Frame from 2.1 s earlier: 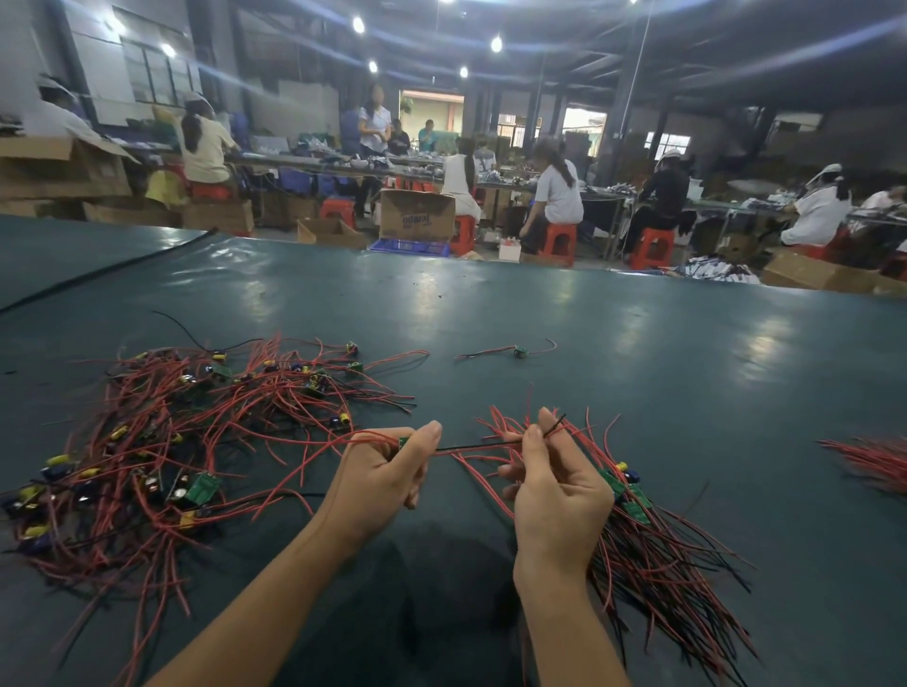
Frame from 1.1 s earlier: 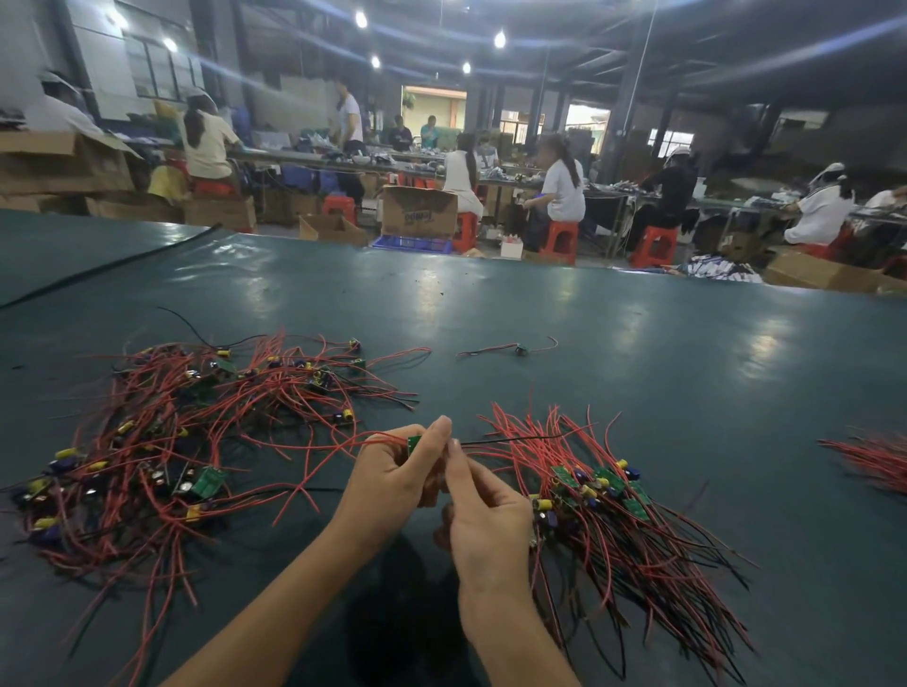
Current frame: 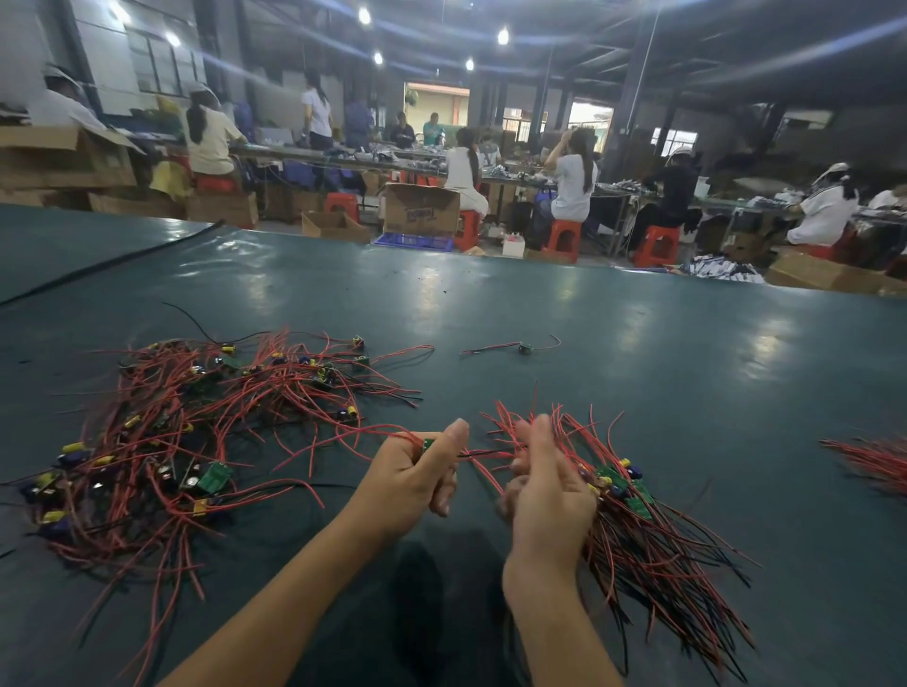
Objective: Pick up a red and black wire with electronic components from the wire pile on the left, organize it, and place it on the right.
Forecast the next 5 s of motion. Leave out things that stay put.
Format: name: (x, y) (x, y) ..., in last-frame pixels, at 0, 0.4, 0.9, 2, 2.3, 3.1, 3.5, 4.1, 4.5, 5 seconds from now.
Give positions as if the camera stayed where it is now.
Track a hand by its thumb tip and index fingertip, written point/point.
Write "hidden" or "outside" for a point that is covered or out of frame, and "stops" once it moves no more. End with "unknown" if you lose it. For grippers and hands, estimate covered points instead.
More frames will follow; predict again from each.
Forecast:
red and black wire with circuit board: (427, 445) (462, 455) (524, 453) hidden hidden hidden hidden hidden hidden hidden
red and black wire with circuit board: (349, 415) (349, 415) (349, 415) (402, 418) (467, 447) (480, 459) (462, 475) (450, 469) (444, 456) (432, 457)
left hand: (468, 414)/(449, 484) (418, 405)/(438, 434) (406, 397)/(428, 418) (415, 427)/(417, 402) (470, 481)/(479, 418) (467, 441)/(475, 422) (432, 409)/(415, 458) (464, 429)/(466, 484) (453, 415)/(442, 474) (466, 441)/(445, 482)
right hand: (530, 414)/(497, 445) (508, 434)/(455, 446) (518, 437)/(491, 466) (483, 454)/(463, 455) (471, 437)/(450, 443) (486, 440)/(458, 453) (475, 445)/(444, 464) (462, 444)/(440, 468) (484, 438)/(465, 458) (459, 448)/(446, 449)

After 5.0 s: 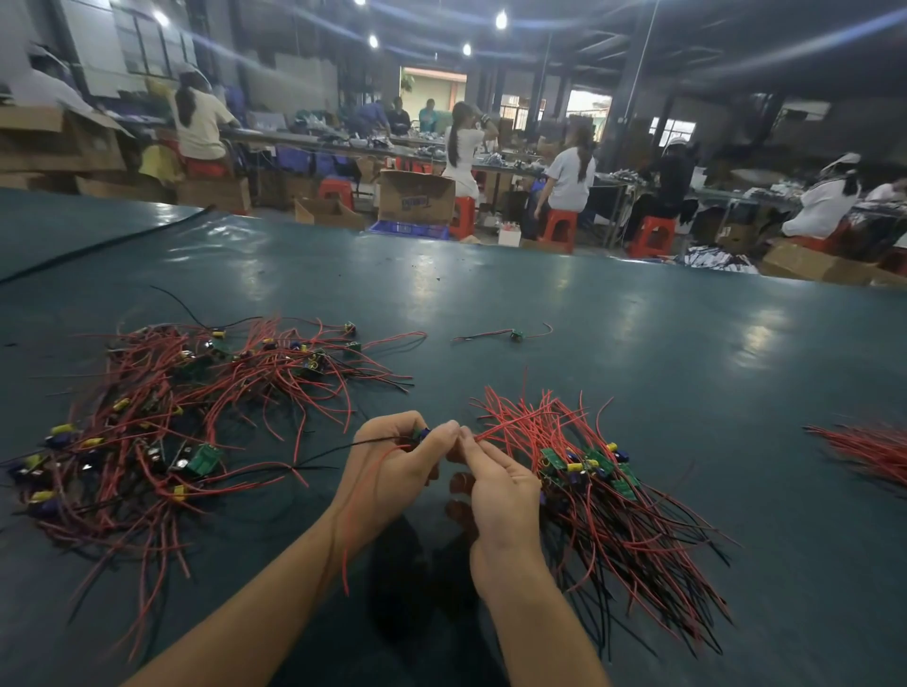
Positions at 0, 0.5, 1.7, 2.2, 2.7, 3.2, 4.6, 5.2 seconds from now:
red and black wire with circuit board: (421, 438) (402, 427) (427, 421) (449, 440) (438, 431) (422, 426) (422, 388) (453, 407)
left hand: (456, 423)/(434, 463) (432, 411)/(409, 451) (431, 391)/(435, 442) (462, 412)/(449, 459) (442, 402)/(434, 453) (440, 399)/(427, 446) (431, 391)/(442, 367) (438, 400)/(467, 411)
right hand: (448, 430)/(435, 430) (498, 414)/(493, 415) (492, 405)/(478, 417) (455, 423)/(440, 438) (532, 409)/(519, 424) (546, 404)/(517, 414) (465, 413)/(442, 456) (496, 406)/(469, 409)

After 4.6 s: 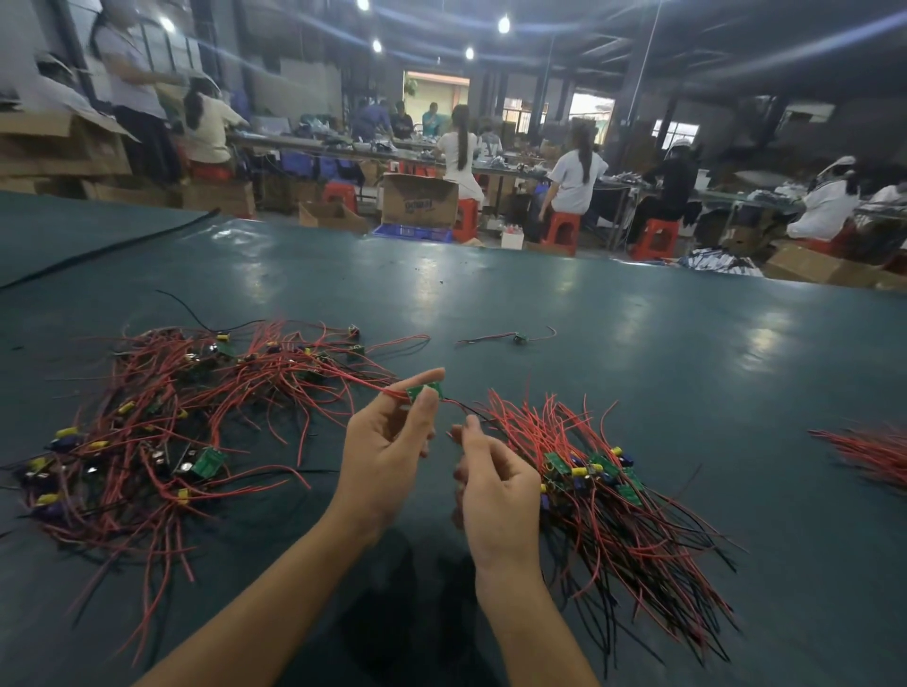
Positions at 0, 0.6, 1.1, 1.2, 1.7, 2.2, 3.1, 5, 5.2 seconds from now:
red and black wire with circuit board: (425, 392) (457, 411) (436, 425) (436, 426) (428, 428) (433, 431) (429, 435) (444, 432) (472, 430)
left hand: (435, 395)/(445, 371) (442, 404)/(470, 415) (460, 415)/(469, 438) (457, 412)/(466, 445) (452, 418)/(437, 477) (461, 423)/(433, 475) (454, 429)/(430, 472) (464, 428)/(462, 465) (453, 412)/(454, 443)
right hand: (469, 417)/(445, 461) (500, 410)/(473, 413) (468, 417)/(449, 433) (467, 419)/(450, 433) (502, 413)/(488, 409) (527, 416)/(518, 407) (560, 420)/(541, 409) (492, 422)/(467, 443) (510, 428)/(476, 446)

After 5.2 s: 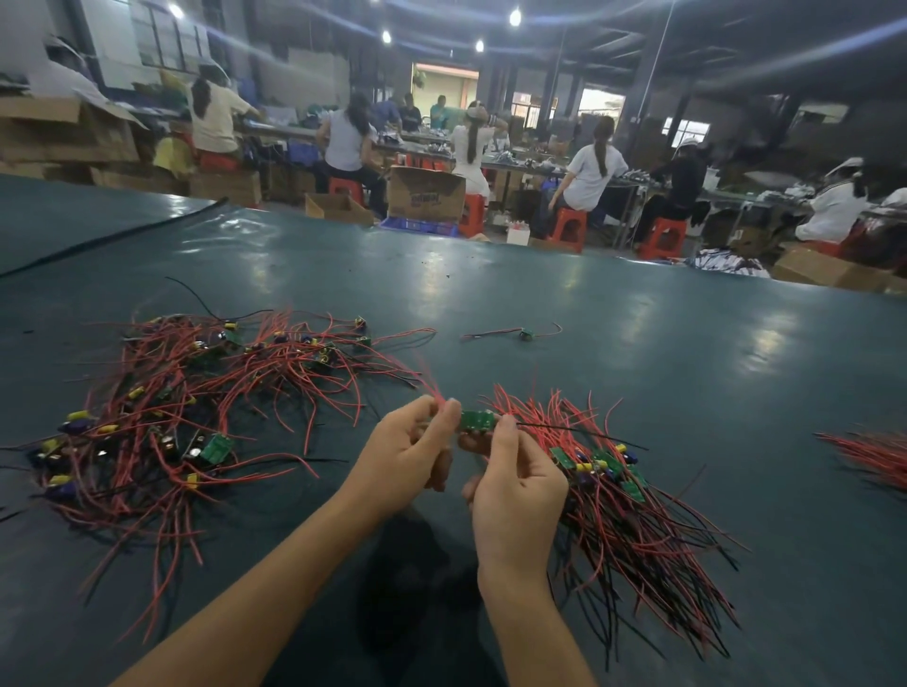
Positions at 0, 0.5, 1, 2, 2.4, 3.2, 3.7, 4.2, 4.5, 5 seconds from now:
red and black wire with circuit board: (478, 422) (575, 432) hidden hidden hidden hidden hidden hidden hidden hidden
red and black wire with circuit board: hidden hidden hidden hidden hidden hidden hidden (368, 368) (467, 418) (453, 404)
left hand: (459, 403)/(459, 435) (423, 389)/(453, 409) (426, 394)/(457, 416) (367, 391)/(368, 376) (343, 419)/(331, 397) (382, 422)/(371, 384) (392, 423)/(381, 397) (400, 410)/(390, 422) (430, 398)/(451, 420) (418, 387)/(446, 433)
right hand: (515, 422)/(481, 439) (600, 443)/(586, 421) (545, 439)/(580, 447) (450, 439)/(479, 397) (441, 447)/(462, 411) (439, 450)/(459, 415) (440, 449)/(458, 417) (443, 448)/(460, 418) (466, 433)/(467, 417) (464, 435)/(450, 423)

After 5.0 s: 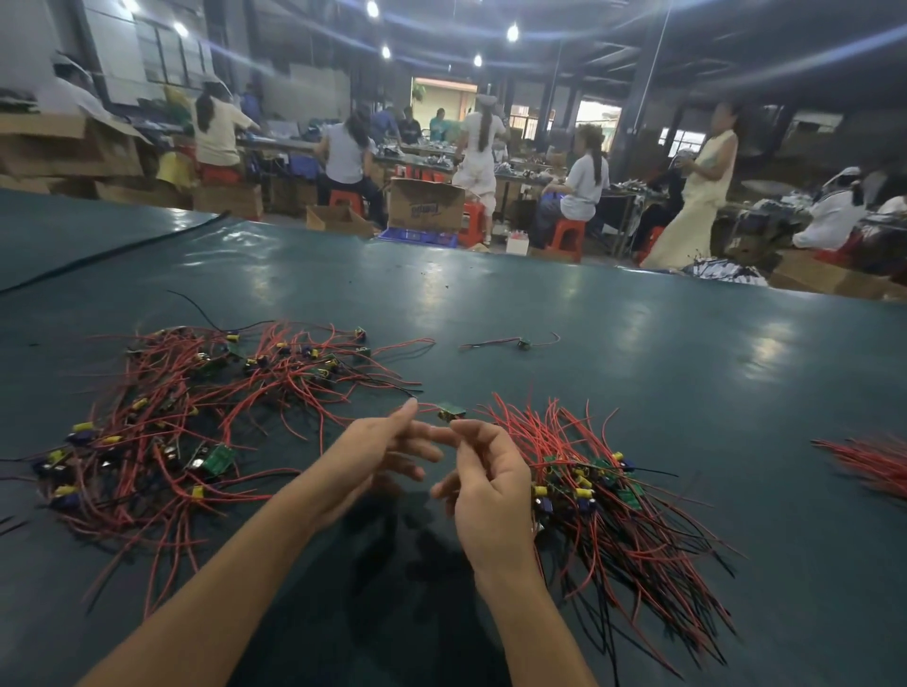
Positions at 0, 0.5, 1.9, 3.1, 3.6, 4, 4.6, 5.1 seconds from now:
red and black wire with circuit board: (451, 414) (411, 424) (445, 442) (446, 433) (458, 440) (444, 443) (444, 437) (387, 395)
left hand: (416, 398)/(443, 442) (396, 375)/(410, 402) (450, 411)/(451, 460) (449, 409)/(467, 456) (464, 423)/(474, 462) (451, 423)/(451, 465) (463, 441)/(469, 447) (397, 377)/(396, 413)
right hand: (462, 444)/(447, 433) (464, 432)/(459, 428) (463, 423)/(434, 440) (566, 411)/(552, 410) (462, 426)/(449, 437) (555, 416)/(547, 434) (581, 412)/(563, 415) (552, 407)/(516, 418)

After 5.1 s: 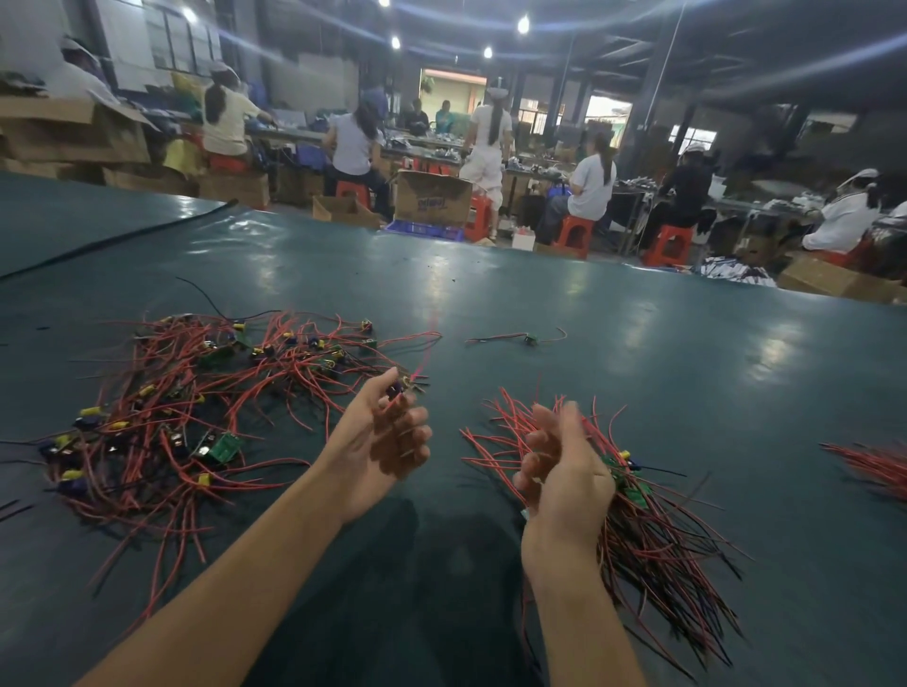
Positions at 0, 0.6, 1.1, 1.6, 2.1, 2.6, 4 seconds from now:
red and black wire with circuit board: (397, 387) (464, 429) (456, 429) (453, 428) (445, 421) (448, 417) (474, 436)
left hand: (407, 369)/(405, 405) (471, 435)/(471, 466) (474, 406)/(464, 472) (465, 402)/(464, 454) (456, 398)/(447, 453) (458, 395)/(457, 454) (499, 446)/(469, 455)
right hand: (563, 403)/(526, 413) (485, 417)/(466, 427) (473, 420)/(457, 431) (528, 408)/(511, 415) (578, 421)/(551, 419) (566, 398)/(529, 401) (489, 413)/(475, 439)

